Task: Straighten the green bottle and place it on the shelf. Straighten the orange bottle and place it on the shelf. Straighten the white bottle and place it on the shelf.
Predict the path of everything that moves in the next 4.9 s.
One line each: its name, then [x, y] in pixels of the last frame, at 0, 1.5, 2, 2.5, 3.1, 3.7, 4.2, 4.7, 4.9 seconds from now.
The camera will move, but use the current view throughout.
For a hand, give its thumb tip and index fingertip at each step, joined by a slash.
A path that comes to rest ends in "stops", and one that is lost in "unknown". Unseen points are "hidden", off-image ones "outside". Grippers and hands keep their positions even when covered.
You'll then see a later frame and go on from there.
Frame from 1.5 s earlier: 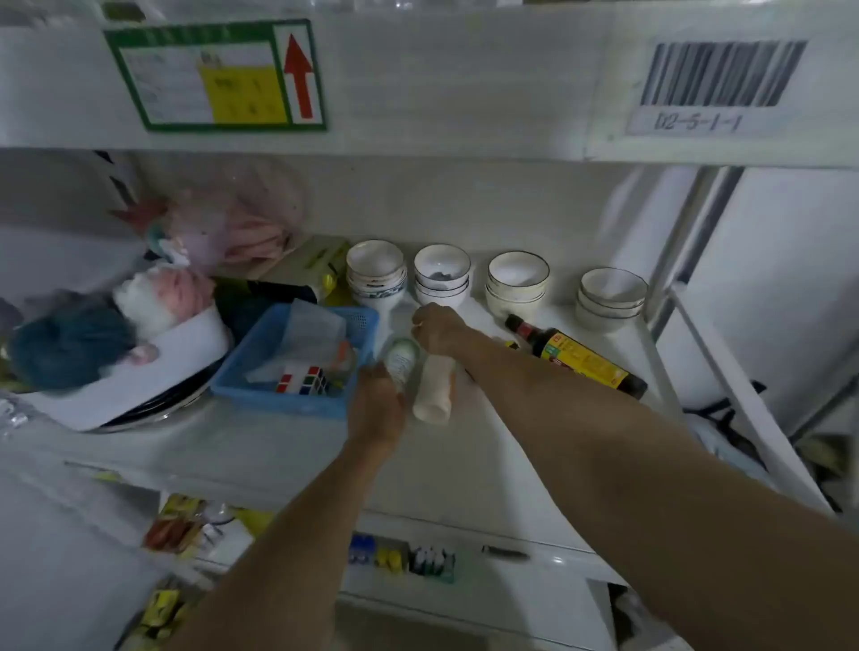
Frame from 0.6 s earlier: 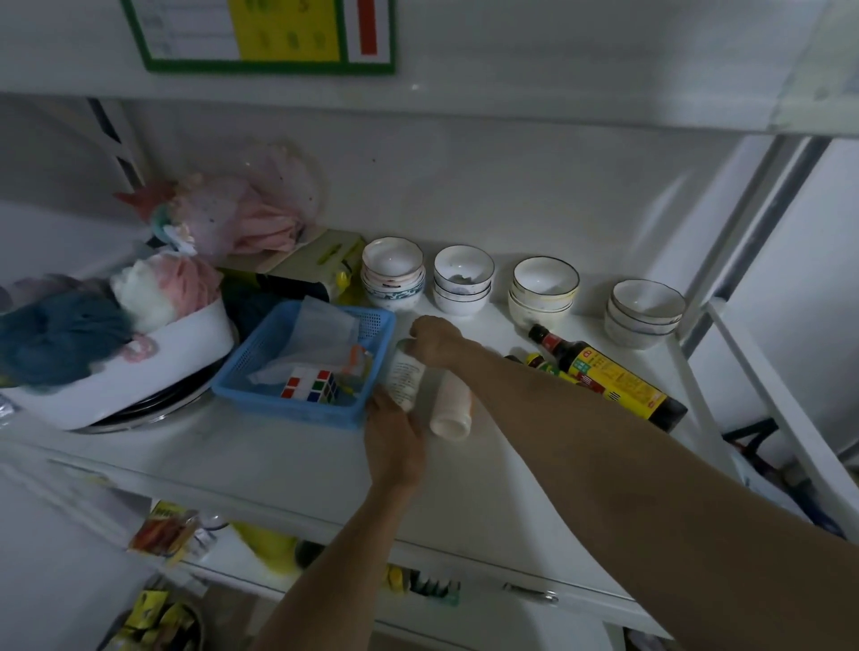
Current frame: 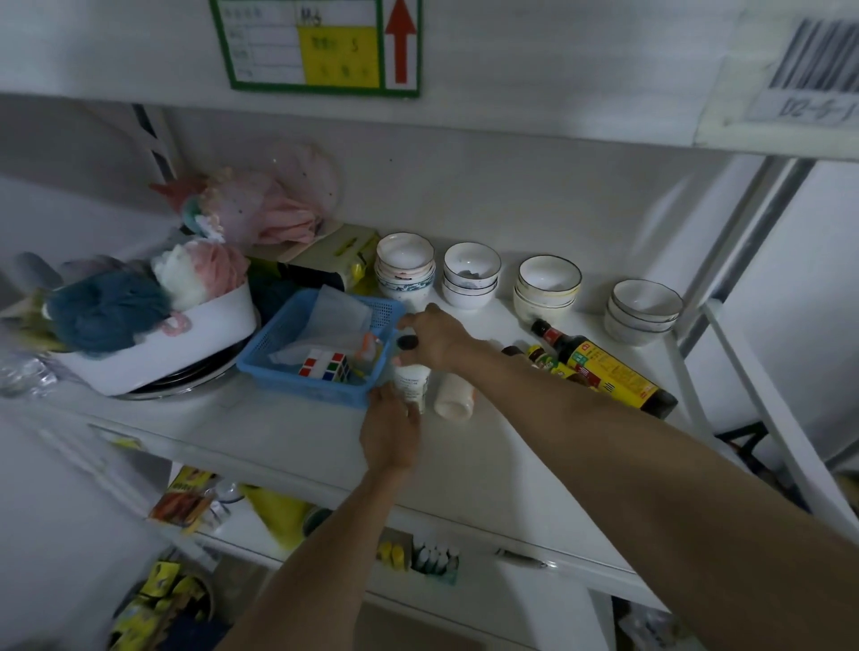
orange bottle with white cap: [455, 395] [459, 382] [467, 382] [476, 392] [474, 386] [472, 385] [471, 376] stops
left hand: [413, 403]/[394, 388] [459, 417]/[451, 399] [470, 412]/[454, 381] [480, 422]/[446, 388] [477, 418]/[444, 385] [480, 418]/[454, 383] [514, 417]/[510, 415] [543, 406]/[525, 405] [561, 407]/[534, 396]
right hand: [394, 361]/[399, 326] [472, 341]/[478, 328] [458, 351]/[472, 345] [470, 358]/[491, 361] [465, 363]/[465, 339] [443, 356]/[477, 338] [535, 360]/[545, 347] [513, 370]/[530, 370] [520, 375]/[540, 377]

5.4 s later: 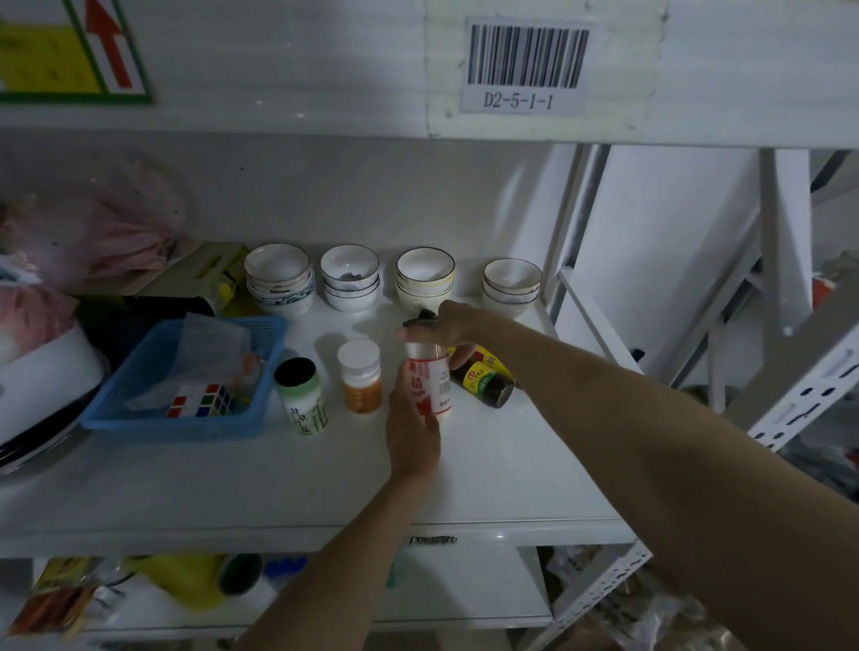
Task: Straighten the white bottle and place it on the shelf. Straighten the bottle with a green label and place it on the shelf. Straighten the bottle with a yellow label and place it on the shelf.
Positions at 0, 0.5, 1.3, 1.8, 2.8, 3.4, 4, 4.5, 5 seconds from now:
white bottle with red label and black cap: [428, 370] [414, 366] stops
small sauce bottle with green label and yellow cap: [478, 377] [478, 377] [478, 377] [481, 377] [484, 368] [470, 360] stops
tall dark soy sauce bottle with yellow label: [494, 361] [494, 361] [494, 361] [494, 361] [494, 361] [494, 361] [494, 361] [502, 360] [525, 384]
left hand: [433, 396]/[406, 362] [421, 421]/[399, 376] [456, 407]/[446, 395] [482, 382]/[467, 389] [483, 401]/[466, 368] [471, 407]/[457, 390] [510, 396]/[504, 381] [528, 389]/[513, 397] [546, 399]/[521, 414]
right hand: [399, 334]/[434, 336] [403, 358]/[413, 327] [469, 340]/[477, 344] [447, 358]/[453, 334] [460, 345]/[474, 342] [462, 341]/[471, 323] [497, 323]/[507, 322] [511, 354]/[523, 357] [497, 357]/[526, 362]

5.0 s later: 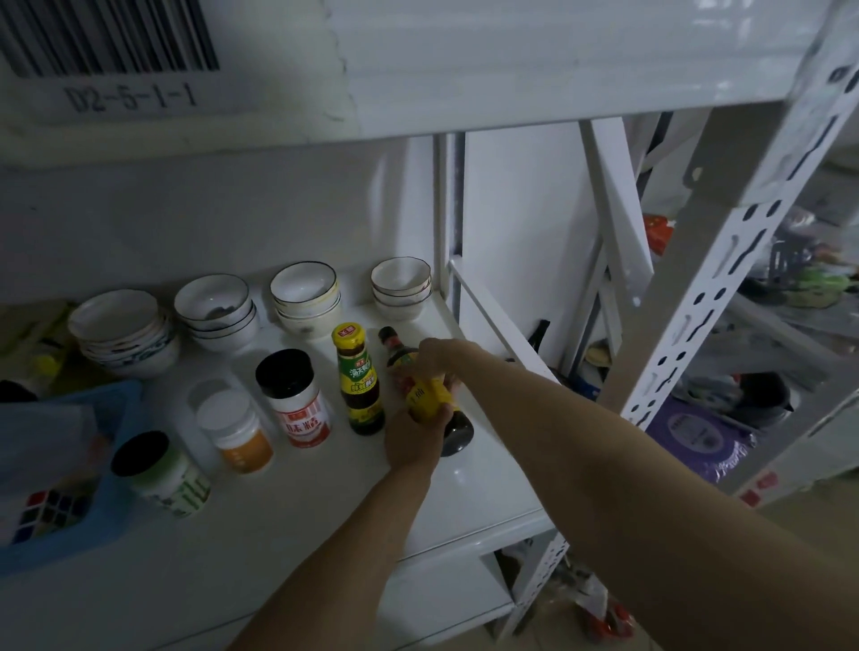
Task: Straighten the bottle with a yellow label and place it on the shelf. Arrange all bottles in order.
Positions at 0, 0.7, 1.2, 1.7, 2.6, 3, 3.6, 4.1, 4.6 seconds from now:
green bottle with black cap: [162, 474] [162, 474] [162, 474] [162, 474] [166, 465] [179, 449] stops
tall dark soy sauce bottle with yellow label: [425, 392] [428, 353] [420, 348] [422, 348] [422, 348] [422, 348] [422, 348] [421, 346] [406, 354]
left hand: [449, 404]/[430, 424] [461, 406]/[418, 390] [436, 398]/[395, 375] [387, 447]/[383, 426] [199, 487]/[173, 490] [210, 472]/[179, 476] [265, 483]/[255, 494] [384, 427]/[343, 412] [377, 421]/[356, 417]
right hand: [390, 371]/[426, 367] [402, 348]/[415, 332] [407, 369]/[417, 320] [433, 400]/[454, 382] [295, 438]/[326, 399] [283, 438]/[318, 413] [341, 449]/[354, 436] [402, 419]/[434, 387] [383, 414]/[416, 391]

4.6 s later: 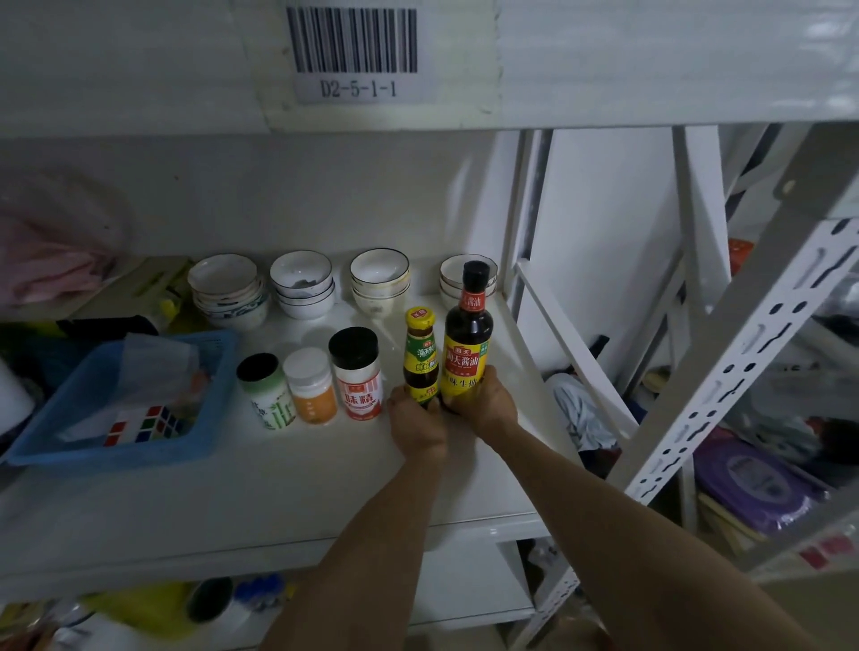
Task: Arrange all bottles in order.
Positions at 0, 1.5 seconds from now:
small sauce bottle with green label and yellow cap: [421, 358] [403, 369]
tall dark soy sauce bottle with yellow label: [467, 341] [449, 344]
left hand: [432, 398]/[413, 393] [416, 419]/[395, 416]
right hand: [439, 392]/[471, 378] [444, 419]/[463, 409]

